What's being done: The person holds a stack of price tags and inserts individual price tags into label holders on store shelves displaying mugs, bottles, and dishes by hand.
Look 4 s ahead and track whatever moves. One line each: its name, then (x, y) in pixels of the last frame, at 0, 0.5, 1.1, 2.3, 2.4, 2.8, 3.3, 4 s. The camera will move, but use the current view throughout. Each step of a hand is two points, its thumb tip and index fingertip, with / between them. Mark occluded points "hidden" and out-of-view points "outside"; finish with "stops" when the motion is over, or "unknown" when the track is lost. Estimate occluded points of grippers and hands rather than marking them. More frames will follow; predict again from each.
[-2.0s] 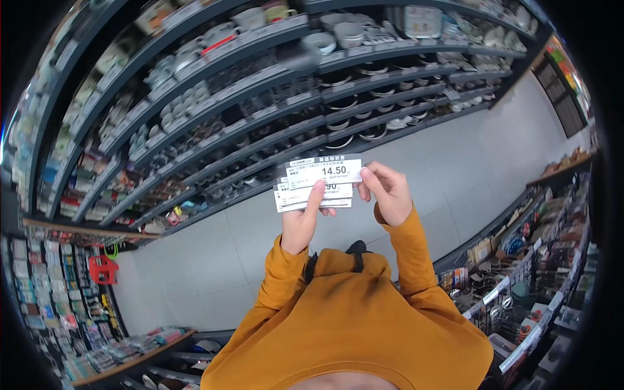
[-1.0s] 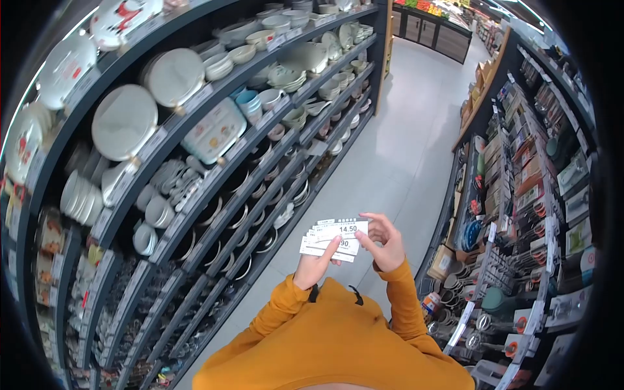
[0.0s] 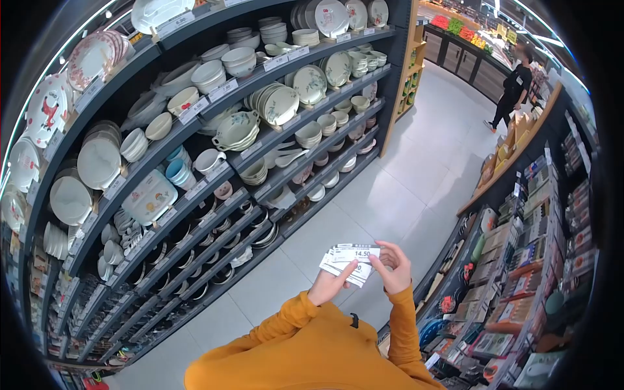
stack of white price tags: (343, 269) (324, 154) (351, 100) (396, 58) (399, 58) (412, 56) (416, 50) (427, 68)
14.50 price tag: (356, 253) (328, 138) (350, 91) (382, 20) (382, 22) (385, 27) stops
left hand: (355, 262)/(359, 260) (330, 146)/(334, 144) (355, 93)/(355, 93) (399, 56)/(399, 59) (401, 56)/(400, 58) (414, 54)/(413, 56) (417, 48)/(414, 50) (428, 63)/(425, 63)
right hand: (372, 259)/(377, 242) (350, 136)/(346, 122) (368, 85)/(362, 77) (388, 19)/(385, 18) (388, 20)/(385, 19) (391, 23)/(388, 23) (417, 39)/(415, 41) (426, 59)/(427, 60)

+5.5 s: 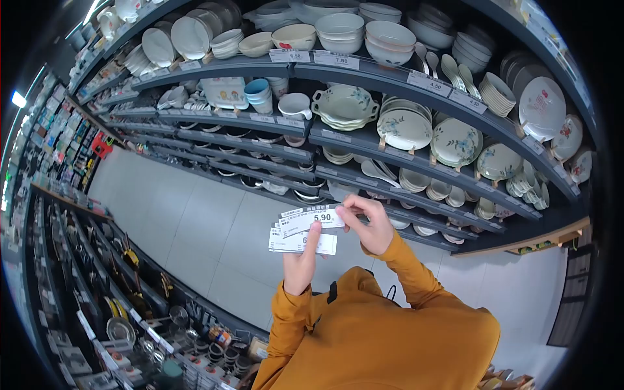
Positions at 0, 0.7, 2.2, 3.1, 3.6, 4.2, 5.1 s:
stack of white price tags: (300, 242) (177, 222) (173, 149) (176, 128) (172, 132) (171, 141) (124, 181)
5.90 price tag: (312, 218) (194, 205) (215, 48) (215, 54) (215, 57) (218, 55) (218, 61)
left hand: (315, 225)/(321, 222) (177, 210)/(190, 212) (172, 147)/(187, 138) (180, 125)/(189, 126) (176, 128)/(186, 129) (174, 138)/(184, 138) (124, 179)/(132, 177)
right hand: (339, 213)/(343, 219) (194, 213)/(203, 219) (218, 45)/(222, 41) (216, 49)/(221, 45) (216, 49)/(220, 47) (219, 49)/(224, 47) (127, 179)/(131, 171)

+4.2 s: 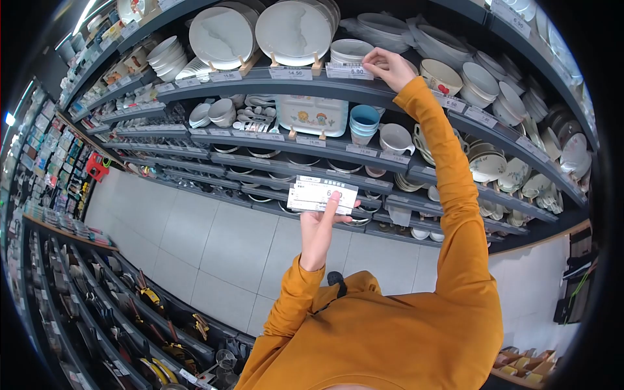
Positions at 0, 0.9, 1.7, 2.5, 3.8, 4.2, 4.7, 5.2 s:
stack of white price tags: (322, 196) (203, 251) (244, 279) (372, 265) (358, 138) (358, 138) (357, 148) (369, 169)
6.50 price tag: hidden (225, 239) (269, 271) (419, 185) (400, 80) (396, 87) stops
left hand: (336, 194)/(345, 193) (210, 252)/(225, 247) (246, 283)/(263, 279) (380, 270)/(385, 263) (364, 138)/(372, 140) (364, 139)/(372, 141) (366, 152)/(371, 150) (381, 167)/(386, 165)
right hand: (366, 65)/(367, 64) (223, 254)/(230, 240) (275, 294)/(283, 280) (448, 208)/(449, 197) (423, 79)/(417, 78) (411, 95)/(409, 87) (386, 155)/(386, 142) (407, 171)/(404, 156)

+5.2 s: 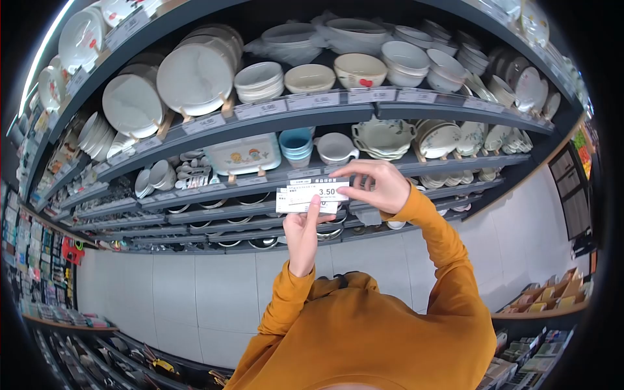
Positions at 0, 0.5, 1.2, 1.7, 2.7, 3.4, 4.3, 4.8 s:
3.50 price tag: (319, 189) (451, 103) (454, 88) (450, 93) (450, 98) stops
4.90 price tag: hidden (405, 210) (468, 231) (465, 231) (465, 212) (441, 189) (496, 184) (532, 113)
left hand: (315, 198)/(322, 192) (416, 210)/(415, 195) (478, 233)/(475, 213) (476, 234)/(472, 213) (470, 212)/(463, 189) (415, 217)/(409, 166) (481, 191)/(491, 169) (527, 117)/(529, 104)
right hand: (344, 194)/(337, 178) (471, 112)/(467, 106) (470, 90)/(466, 86) (468, 92)/(462, 88) (489, 200)/(480, 181) (461, 184)/(451, 170) (509, 191)/(504, 180) (535, 114)/(531, 111)

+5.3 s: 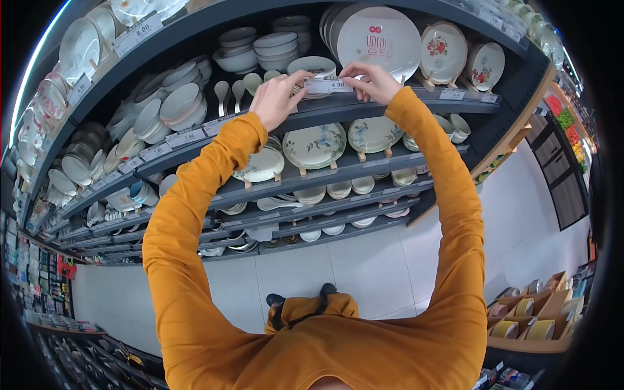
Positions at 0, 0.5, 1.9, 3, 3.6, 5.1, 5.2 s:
4.90 price tag: (328, 86) (329, 87) (311, 104) hidden hidden hidden hidden
left hand: (306, 91)/(311, 77) (306, 95)/(312, 77) (223, 310)/(223, 308) (136, 333)/(143, 334) (104, 328)/(110, 331) (70, 301)/(72, 303) (67, 296)/(68, 298)
right hand: (346, 81)/(343, 80) (346, 80)/(342, 79) (245, 293)/(243, 290) (137, 318)/(141, 321) (106, 319)/(108, 319) (66, 288)/(70, 289) (68, 286)/(72, 287)

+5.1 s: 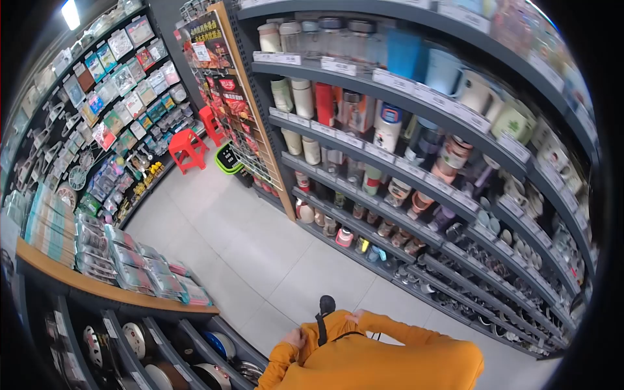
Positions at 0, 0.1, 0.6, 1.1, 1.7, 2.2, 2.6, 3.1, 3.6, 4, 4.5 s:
47.50 price tag: (277, 58) (277, 58) (277, 58) (277, 58) (279, 57) (278, 55) (271, 51) (258, 169) (257, 185) (254, 176) (264, 195)
white price tag: (324, 129) (324, 129) (324, 129) (324, 129) (324, 129) (324, 129) (324, 129) (324, 129) (301, 121) (266, 158) (266, 186)
left hand: (306, 333)/(300, 335) (293, 316)/(288, 317) (286, 209)/(286, 211) (245, 142)/(247, 146) (238, 141)/(241, 146) (243, 140)/(247, 145) (242, 135)/(250, 141) (256, 151)/(267, 157) (256, 164)/(265, 173) (251, 155)/(262, 160) (268, 176)/(274, 181)
right hand: (345, 318)/(353, 323) (338, 307)/(346, 310) (287, 191)/(295, 197) (251, 57)/(256, 49) (263, 52)/(270, 54) (261, 51)/(270, 51) (256, 51)/(262, 50) (264, 162)/(266, 163) (300, 118)/(305, 117) (263, 157)/(265, 159) (325, 175)/(329, 172)

